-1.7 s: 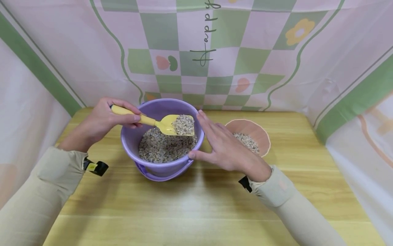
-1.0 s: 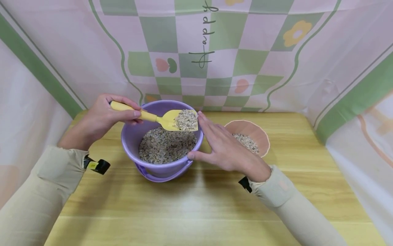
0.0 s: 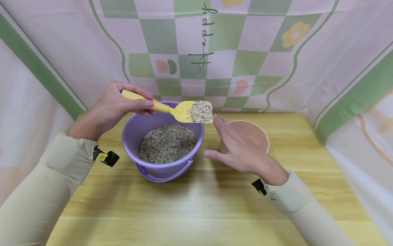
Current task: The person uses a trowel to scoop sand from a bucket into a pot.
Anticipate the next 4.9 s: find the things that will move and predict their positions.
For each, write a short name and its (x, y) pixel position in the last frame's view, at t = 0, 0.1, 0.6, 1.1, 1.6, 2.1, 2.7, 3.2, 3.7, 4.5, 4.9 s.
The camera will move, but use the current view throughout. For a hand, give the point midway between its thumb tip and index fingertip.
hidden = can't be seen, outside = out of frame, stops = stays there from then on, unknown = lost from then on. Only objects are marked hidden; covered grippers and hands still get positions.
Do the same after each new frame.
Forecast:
yellow plastic trowel: (172, 111) (173, 109) (181, 105) (192, 103) (202, 103) (209, 105) (216, 110) (217, 113) (221, 114) (224, 120) (218, 118)
left hand: (161, 103) (162, 101) (170, 95) (182, 92) (194, 92) (202, 94) (214, 98) (218, 102) (225, 107) (231, 120) (224, 117)
right hand: (218, 134) (222, 133) (237, 132) (247, 135) (254, 137) (259, 140) stops

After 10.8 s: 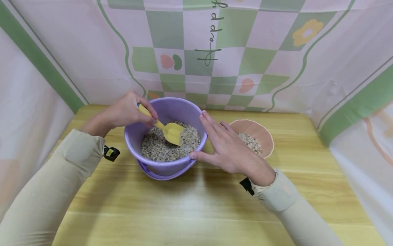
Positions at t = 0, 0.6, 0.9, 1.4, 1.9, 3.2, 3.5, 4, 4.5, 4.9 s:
yellow plastic trowel: (163, 128) (165, 128) (165, 128) (166, 129) (166, 129) (163, 125) (162, 123) (162, 118) (165, 113) (170, 108)
left hand: (163, 120) (165, 121) (166, 121) (164, 121) (163, 120) (158, 117) (156, 114) (154, 110) (155, 104) (161, 99)

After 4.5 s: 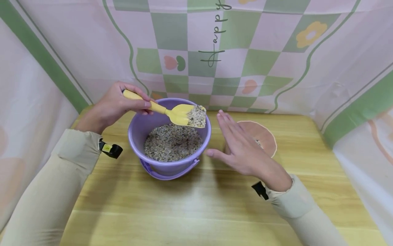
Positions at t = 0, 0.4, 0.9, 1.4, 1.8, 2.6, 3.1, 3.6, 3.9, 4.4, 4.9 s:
yellow plastic trowel: (168, 113) (174, 109) (180, 101) (187, 99) (196, 100) (216, 106) (223, 111) (226, 114) (228, 114) (228, 120) (226, 120)
left hand: (159, 104) (165, 100) (170, 91) (177, 88) (187, 89) (212, 93) (221, 99) (228, 103) (230, 104) (234, 113) (232, 113)
right hand: (222, 132) (236, 130) (250, 130) (263, 133) (267, 138) (269, 141) stops

